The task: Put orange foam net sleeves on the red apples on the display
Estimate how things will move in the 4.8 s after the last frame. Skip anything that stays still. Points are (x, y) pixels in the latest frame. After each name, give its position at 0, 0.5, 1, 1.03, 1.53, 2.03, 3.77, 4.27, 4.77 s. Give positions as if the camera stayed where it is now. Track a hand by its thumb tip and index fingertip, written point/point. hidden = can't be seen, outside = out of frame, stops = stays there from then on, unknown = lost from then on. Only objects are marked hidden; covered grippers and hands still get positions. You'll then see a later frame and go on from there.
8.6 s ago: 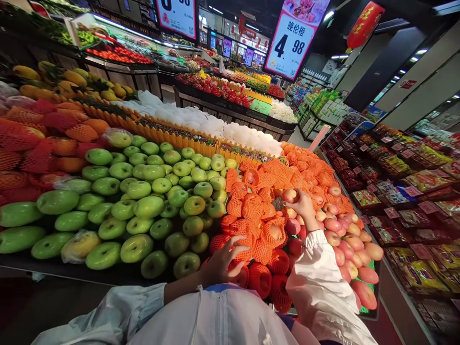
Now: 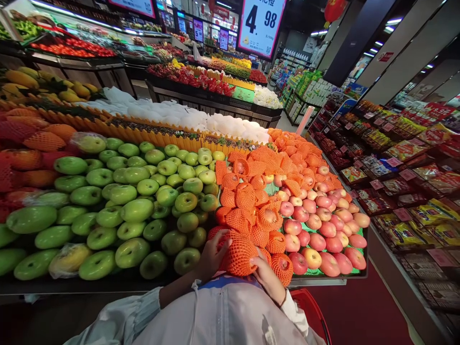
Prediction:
red-yellow apple: (238, 253) (239, 249) (239, 244) (239, 244) (278, 181) hidden hidden hidden hidden
orange foam net sleeve: (238, 254) (238, 249) (239, 243) (239, 243) (277, 180) (267, 181) hidden hidden hidden

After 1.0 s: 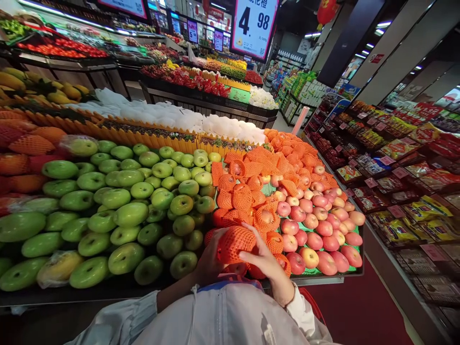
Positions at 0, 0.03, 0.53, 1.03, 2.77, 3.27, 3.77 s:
red-yellow apple: (236, 246) (236, 246) (275, 182) hidden hidden hidden hidden
orange foam net sleeve: (236, 245) (236, 245) (274, 181) (264, 182) hidden hidden hidden
left hand: (236, 257)/(227, 230) (236, 256)/(228, 230) (229, 246)/(227, 226) (228, 243)/(228, 224) (224, 241)/(228, 225) stops
right hand: (240, 252)/(241, 228) (236, 254)/(241, 228) (271, 188)/(278, 173) (260, 186)/(268, 177) (241, 175)/(235, 164) (247, 158)/(249, 162) (237, 174)/(233, 161)

